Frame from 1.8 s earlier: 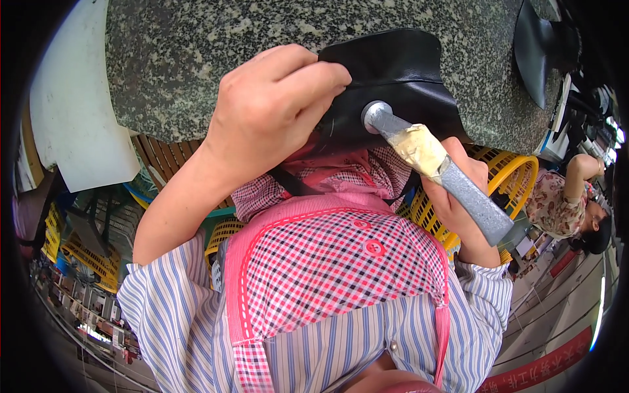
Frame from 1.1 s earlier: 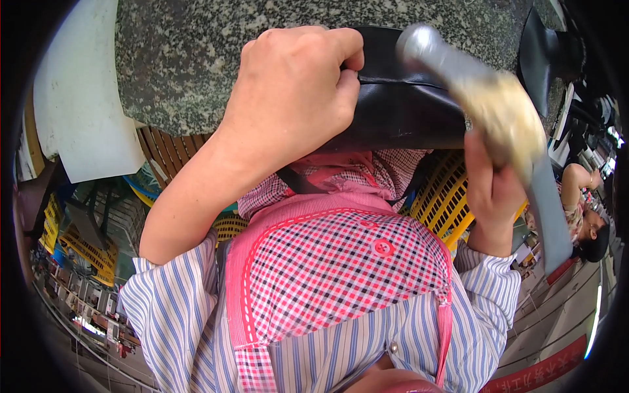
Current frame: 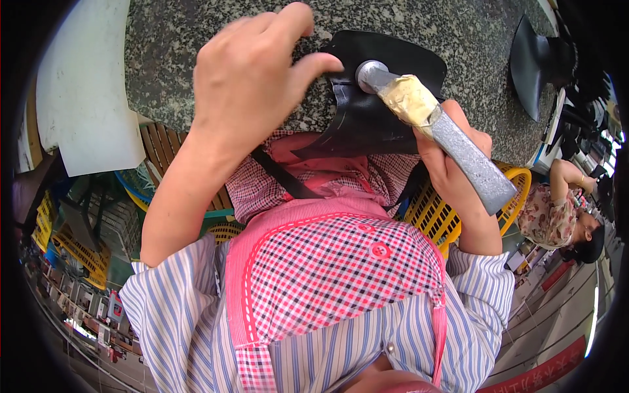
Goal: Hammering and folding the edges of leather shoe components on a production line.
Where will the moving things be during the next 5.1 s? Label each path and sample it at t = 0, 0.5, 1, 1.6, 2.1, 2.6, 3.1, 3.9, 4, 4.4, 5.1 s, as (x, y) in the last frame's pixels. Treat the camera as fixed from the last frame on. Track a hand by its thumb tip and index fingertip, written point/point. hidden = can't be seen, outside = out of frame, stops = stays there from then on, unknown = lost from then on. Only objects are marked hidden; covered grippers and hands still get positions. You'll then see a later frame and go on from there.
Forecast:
hammer with taped wooden handle: (418, 108) (513, 133) (505, 96) (405, 92) (457, 78) (487, 106) (489, 112) stops
black leather shoe upper: (378, 98) (387, 96) (389, 98) (376, 111) (382, 101) (392, 105) (364, 118) (365, 121) (367, 122) (364, 119) (362, 120)
left hand: (326, 62)/(310, 45) (332, 111)/(333, 88) (330, 112)/(327, 86) (337, 109)/outside (337, 105)/(338, 23) (360, 104)/(382, 52) (363, 147)/(369, 95) (347, 101)/(345, 100) (353, 105)/(351, 95) (350, 110)/(345, 99) (333, 102)/(331, 92)
right hand: (421, 126)/(432, 122) (438, 135)/(456, 122) (444, 112)/(451, 105) (434, 104)/(439, 98) (444, 108)/(459, 97) (474, 122)/(496, 105) (375, 133)/(381, 117) (406, 119)/(404, 115) (406, 120)/(405, 116) (403, 118)/(395, 105) (416, 108)/(407, 101)

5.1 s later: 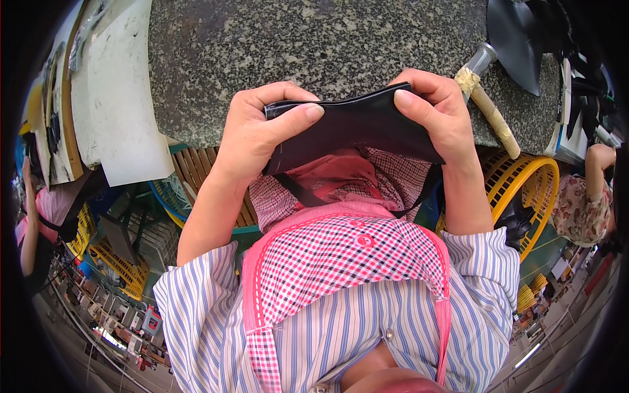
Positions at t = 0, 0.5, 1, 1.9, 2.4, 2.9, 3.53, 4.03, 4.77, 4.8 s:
black leather shoe upper: (354, 126) (354, 121) (348, 130) (347, 127) (366, 100) (340, 118) (348, 120) stops
left hand: (318, 112)/(317, 105) (308, 107)/(307, 100) (331, 111)/(330, 107) (320, 107)/(324, 85) (331, 115)/(323, 48) (316, 103)/(323, 82) (324, 115)/(329, 97) (318, 107)/(321, 85) (325, 97)/(322, 86) (324, 99)/(322, 84)
right hand: (393, 104)/(387, 100) (397, 97)/(391, 87) (359, 108)/(358, 102) (369, 105)/(372, 97) (362, 134)/(337, 43) (352, 111)/(354, 108) (354, 110)/(367, 109) (358, 113)/(368, 110) (359, 121)/(374, 122) (358, 118)/(374, 118)

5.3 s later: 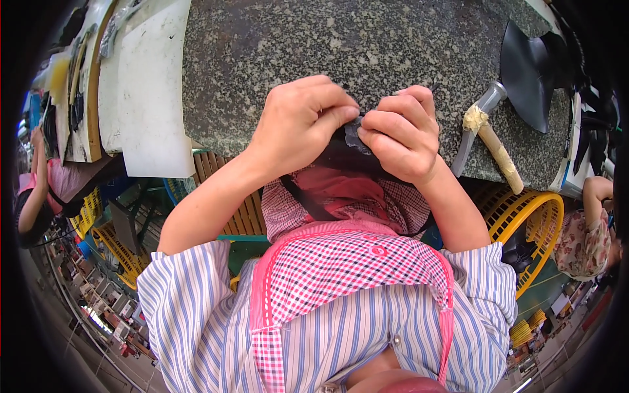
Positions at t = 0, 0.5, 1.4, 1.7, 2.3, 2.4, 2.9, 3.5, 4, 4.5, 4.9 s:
black leather shoe upper: (352, 147) (346, 147) (347, 148) (340, 143) (339, 149) (339, 145) (338, 148) (340, 148) (344, 155) (345, 148) (337, 168)
left hand: (351, 114)/(354, 107) (349, 115)/(356, 103) (349, 109)/(346, 107) (340, 103)/(337, 99) (347, 121)/(341, 117) (348, 119)/(342, 115) (345, 110)/(341, 105) (347, 106)/(344, 102) (353, 123)/(343, 112) (340, 118)/(328, 127) (324, 151)/(320, 136)
right hand: (365, 139)/(374, 139) (367, 138)/(371, 130) (364, 154)/(366, 144) (359, 156)/(355, 142) (359, 128)/(364, 130) (360, 132)/(367, 134) (359, 147)/(362, 144) (359, 138)/(361, 135) (365, 150)/(365, 144) (362, 148)/(363, 144) (357, 168)/(364, 165)

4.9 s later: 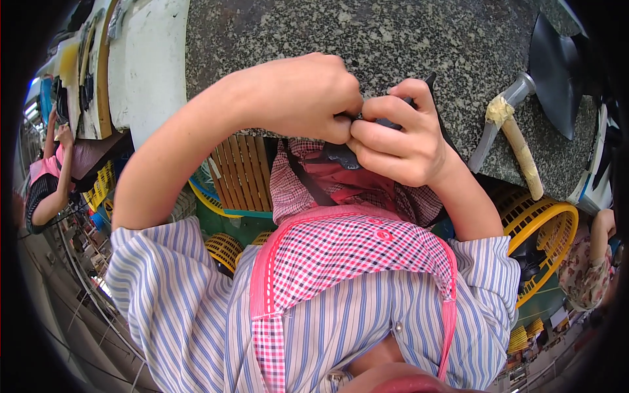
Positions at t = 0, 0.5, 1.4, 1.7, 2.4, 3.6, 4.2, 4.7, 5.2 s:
hammer with taped wooden handle: (508, 125) (508, 125) (508, 125) (508, 125) (508, 125) (508, 125) (508, 125) (522, 148) (458, 89)
black leather shoe upper: (349, 147) (361, 148) (366, 155) (369, 154) (371, 124) (389, 113) (391, 112) (388, 110) (380, 103)
left hand: (338, 128)/(334, 113) (335, 123)/(341, 118) (351, 129)/(354, 124) (357, 118)/(358, 110) (340, 136)/(341, 120) (350, 138)/(356, 119) (343, 106)/(358, 92) (337, 91)/(354, 81) (345, 89)/(355, 76)
right hand: (370, 149)/(377, 147) (376, 154)/(371, 153) (381, 154)/(388, 153) (380, 154)/(371, 149) (379, 103)/(378, 99) (377, 76)/(391, 56) (519, 118)/(535, 101) (485, 161)/(491, 127) (439, 119)/(450, 94)

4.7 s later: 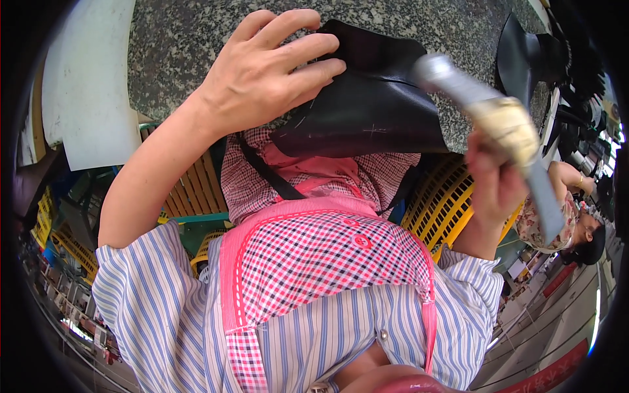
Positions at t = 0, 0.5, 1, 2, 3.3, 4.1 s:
hammer with taped wooden handle: (503, 133) (450, 79) (408, 79) (448, 54) (481, 49) (413, 52)
black leather shoe upper: (369, 96) (362, 90) (354, 98) (362, 88) (357, 89) (351, 87)
left hand: (307, 76)/(334, 65) (318, 75)/(336, 60) (319, 77)/(332, 59) (310, 77)/(313, 63) (314, 86)/outside (309, 86)/outside
right hand: (470, 144)/(472, 113) (431, 107)/(441, 84) (402, 111)/(412, 85) (432, 91)/(435, 62) (434, 81)/(430, 54) (415, 85)/(424, 71)

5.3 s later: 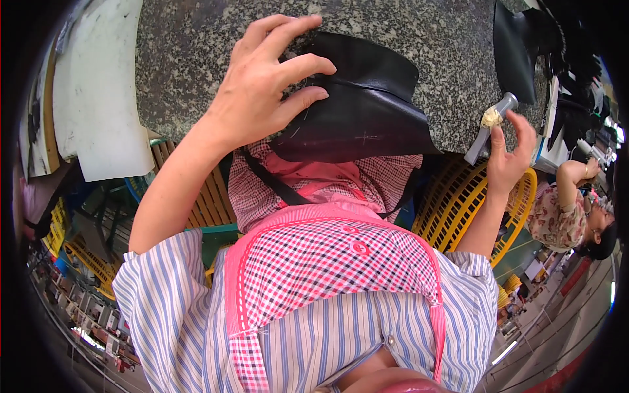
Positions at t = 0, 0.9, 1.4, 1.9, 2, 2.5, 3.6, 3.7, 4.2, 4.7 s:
hammer with taped wooden handle: (494, 122) (493, 128) (493, 128) (493, 128) (493, 128) (493, 128) (493, 128) (493, 128) (493, 128) (482, 116)
black leather shoe upper: (359, 100) (339, 128) (331, 127) (408, 121) (431, 124) (533, 48) (538, 67) stops
left hand: (316, 88)/(323, 69) (325, 109)/(327, 96) (302, 80)/(310, 110) (351, 120)/(366, 94) (385, 135)/(413, 75) unknown
right hand: (490, 124)/(505, 114) (349, 122)/(352, 109) (347, 122)/(352, 108) (409, 100)/(396, 66) (457, 94)/(451, 69) (518, 49)/(530, 44) outside (352, 85)/outside (377, 118)/(382, 96) (482, 129)/(492, 121)

